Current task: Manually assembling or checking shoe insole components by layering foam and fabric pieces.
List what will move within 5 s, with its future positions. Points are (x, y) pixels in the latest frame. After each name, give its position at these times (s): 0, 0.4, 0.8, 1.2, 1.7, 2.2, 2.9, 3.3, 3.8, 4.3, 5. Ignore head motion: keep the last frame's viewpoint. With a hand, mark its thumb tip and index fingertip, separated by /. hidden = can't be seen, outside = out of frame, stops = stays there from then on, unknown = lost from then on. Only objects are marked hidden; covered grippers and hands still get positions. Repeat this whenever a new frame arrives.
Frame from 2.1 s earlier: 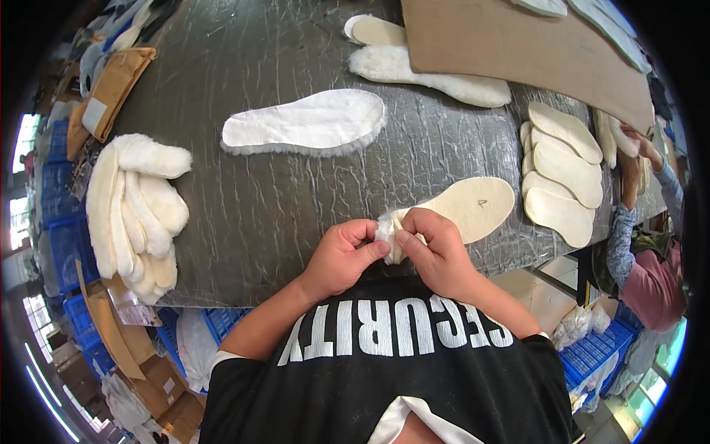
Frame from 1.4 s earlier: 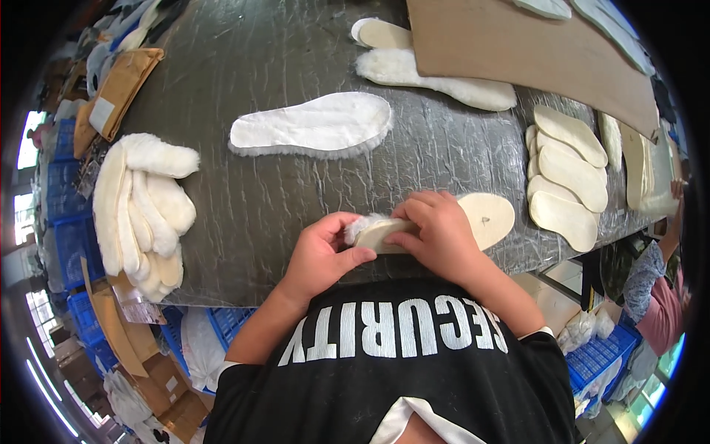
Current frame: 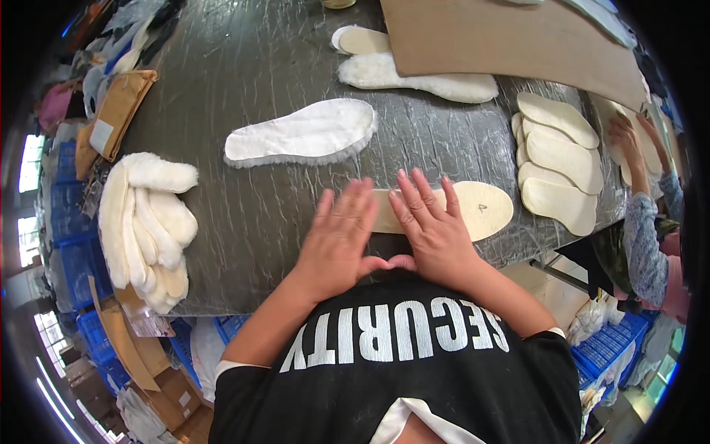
beige insole with white fur backing: (427, 211) (424, 206) (406, 253) (392, 266) (388, 245) (392, 251) (389, 282) (384, 272) (340, 287) (369, 271) (367, 289)
left hand: (376, 248)/(359, 190) (356, 223)/(363, 195) (369, 258)/(362, 235) (343, 249)/(345, 246) (305, 244)/(339, 235) (285, 217)/(319, 232) (348, 273)/(337, 266) (330, 245)/(327, 248) (302, 259)/(305, 266) (331, 272)/(326, 258) (304, 263)/(311, 272)
right hand: (392, 258)/(398, 190) (425, 230)/(428, 185) (454, 257)/(445, 239) (390, 253)/(396, 242) (378, 208)/(373, 220) (363, 222)/(360, 234) (353, 271)/(361, 287) (357, 241)/(351, 239) (351, 281)/(357, 271) (364, 252)/(371, 242) (338, 271)/(331, 251)

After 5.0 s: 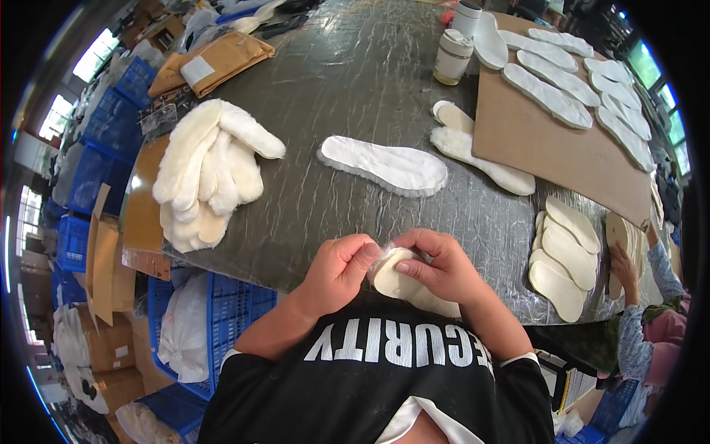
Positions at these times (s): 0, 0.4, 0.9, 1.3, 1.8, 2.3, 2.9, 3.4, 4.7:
beige insole with white fur backing: (416, 285) (412, 282) (407, 249) (439, 221) (435, 233) (432, 236) (447, 145) stops
white fur insole liner: (383, 165) (383, 165) (383, 165) (383, 165) (383, 165) (383, 165) (375, 166) (384, 205) (436, 258)
beige foam insole: (557, 290) (557, 290) (557, 290) (557, 290) (557, 290) (557, 290) (557, 290) (557, 290) (621, 360)
left hand: (377, 248)/(372, 261) (385, 247)/(377, 262) (369, 204)/(365, 215) (398, 152)/(400, 169) (396, 166)/(394, 188) (384, 166)/(389, 182) (345, 215)/(343, 208) (325, 190)/(321, 181) (523, 267)/(517, 261)
right hand: (394, 268)/(393, 252) (396, 268)/(401, 259) (423, 262)/(429, 249) (460, 236)/(461, 230) (451, 246)/(454, 242) (452, 251)/(452, 244) (411, 185)/(411, 152) (425, 243)/(411, 217) (606, 390)/(607, 389)

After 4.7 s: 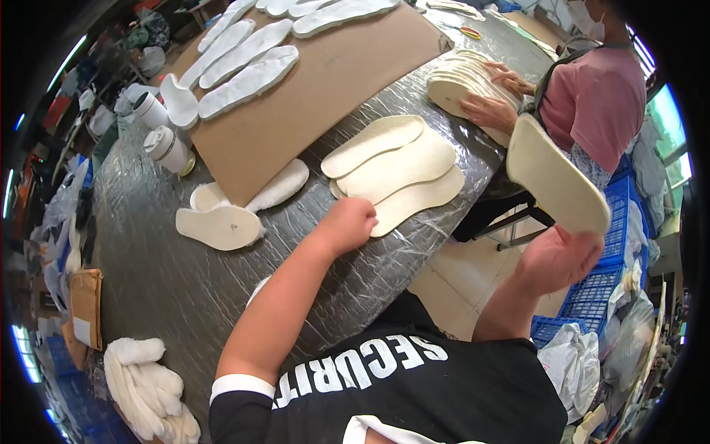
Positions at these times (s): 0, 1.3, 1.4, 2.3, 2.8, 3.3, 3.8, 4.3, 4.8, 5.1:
white fur insole liner: (259, 289) (259, 289) (259, 289) (259, 289) (259, 289) (259, 289) (259, 289) (264, 285) (276, 295) (280, 285)
beige foam insole: (557, 178) (260, 315) (262, 314) (267, 315) (268, 315) (271, 314) (273, 312) (268, 304) (263, 308) (269, 314)
left hand: (374, 223)/(366, 224) (277, 355)/(253, 328) (278, 355)/(255, 326) (283, 355)/(260, 325) (288, 354)/(263, 326) (294, 353)/(267, 322) (299, 355)/(273, 321) (296, 344)/(264, 309) (269, 310)/(263, 294) (276, 346)/(269, 326)
right hand: (573, 222)/(573, 221) (306, 296)/(289, 286) (306, 297)/(289, 287) (304, 299)/(287, 291) (305, 298)/(288, 290) (309, 295)/(295, 288) (313, 300)/(305, 289) (313, 311)/(312, 305) (303, 300)/(299, 299) (315, 294)/(308, 293)

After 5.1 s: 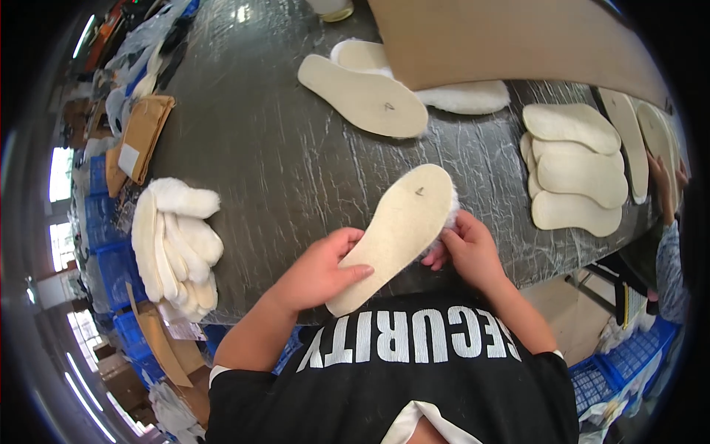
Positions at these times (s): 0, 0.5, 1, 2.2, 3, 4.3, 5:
white fur insole liner: (446, 222) (439, 227) (384, 255) (425, 243) (391, 258) (402, 264) (434, 233)
beige foam insole: (394, 235) (392, 231) (382, 216) (385, 223) (404, 208) (396, 225) (397, 216)
left hand: (369, 266)/(370, 236) (361, 256)/(366, 230) (325, 235)/(346, 227) (339, 244)/(344, 223) (362, 211)/(373, 193) (361, 244)/(367, 213) (364, 236)/(370, 208)
right hand: (439, 230)/(429, 223) (443, 228)/(435, 225) (436, 234)/(431, 236) (436, 232)/(429, 238) (418, 264)/(422, 231) (413, 276)/(399, 254) (409, 283)/(398, 265)

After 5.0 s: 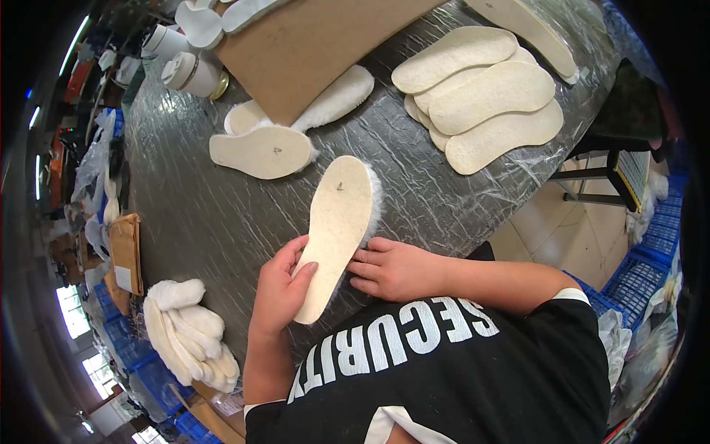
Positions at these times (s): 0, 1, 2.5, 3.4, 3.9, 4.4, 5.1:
white fur insole liner: (364, 235) (346, 270) (373, 209) (359, 262) (353, 209) (376, 229) (364, 208)
beige foam insole: (334, 235) (338, 228) (365, 239) (325, 223) (248, 67) (235, 146) (233, 251)
left hand: (312, 266)/(309, 240) (314, 257)/(314, 232) (316, 291)/(318, 283) (270, 253)/(278, 247) (143, 31)/(145, 18) unknown
right hand: (373, 287)/(355, 277) (369, 288)/(345, 275) (442, 171)/(439, 161) (351, 250)/(344, 224) (372, 259)/(361, 241) (390, 242)/(380, 213) (347, 233)/(341, 244)

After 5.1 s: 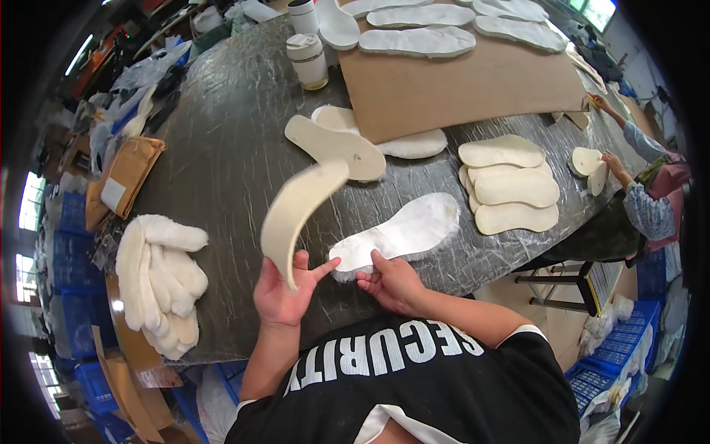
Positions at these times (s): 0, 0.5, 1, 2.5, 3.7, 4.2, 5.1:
white fur insole liner: (397, 235) (405, 233) (387, 235) (346, 252) stops
beige foam insole: (293, 211) (327, 225) (307, 241) (232, 249) (351, 273) (346, 255) (347, 258)
left hand: (263, 258)/(274, 243) (300, 260)/(308, 243) (271, 271)/(279, 258) (195, 291)/(192, 286) (283, 294)/(278, 281) (274, 271)/(270, 258) (262, 271)/(259, 262)
right hand: (374, 250)/(361, 259) (383, 249)/(356, 257) (381, 288)/(375, 268) (443, 225)/(435, 224) (418, 246)/(427, 235) (410, 232)/(421, 221) (405, 232)/(400, 228)

